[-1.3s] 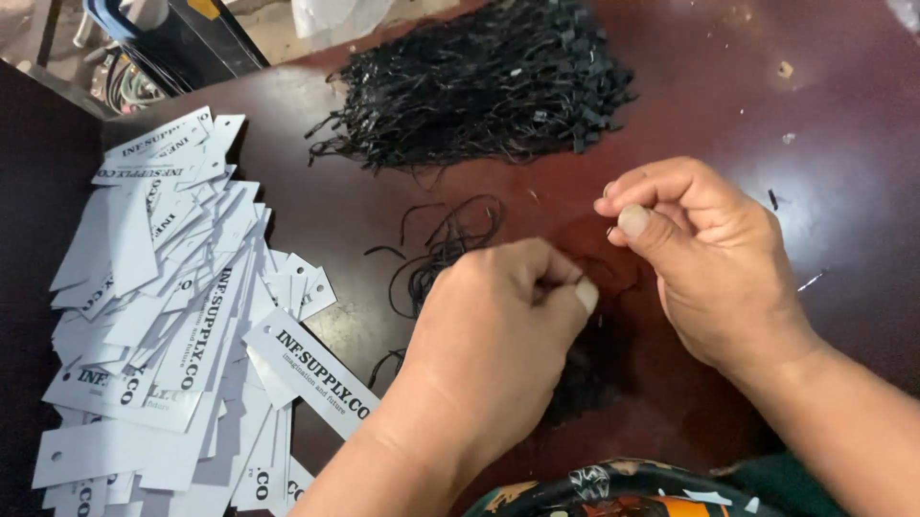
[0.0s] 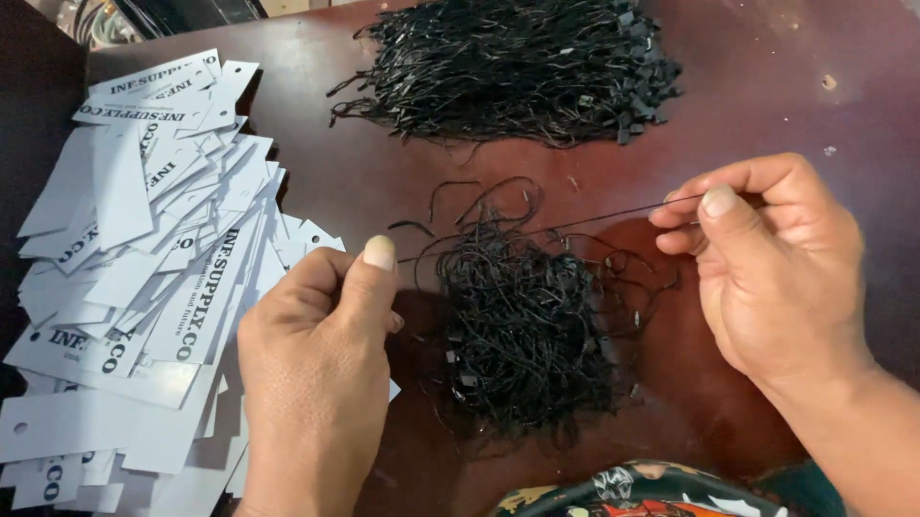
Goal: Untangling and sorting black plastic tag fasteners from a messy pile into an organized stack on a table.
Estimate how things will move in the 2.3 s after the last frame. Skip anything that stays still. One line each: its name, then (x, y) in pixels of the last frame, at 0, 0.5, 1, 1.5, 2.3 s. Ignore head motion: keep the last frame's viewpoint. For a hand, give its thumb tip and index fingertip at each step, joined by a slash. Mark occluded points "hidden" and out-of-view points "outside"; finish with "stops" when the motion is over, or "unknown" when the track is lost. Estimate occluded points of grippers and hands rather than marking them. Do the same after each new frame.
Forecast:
black string tag fastener: (535, 231) (547, 66) (528, 47) (537, 68) (536, 68)
left hand: (370, 225)/(367, 307) (384, 86)/(390, 118) (385, 71)/(387, 92) (394, 91)/(396, 110) (393, 84)/(398, 97)
right hand: (719, 182)/(722, 186) (721, 33)/(719, 29) (665, 19)/(684, 16) (668, 28)/(674, 16) (671, 43)/(694, 51)

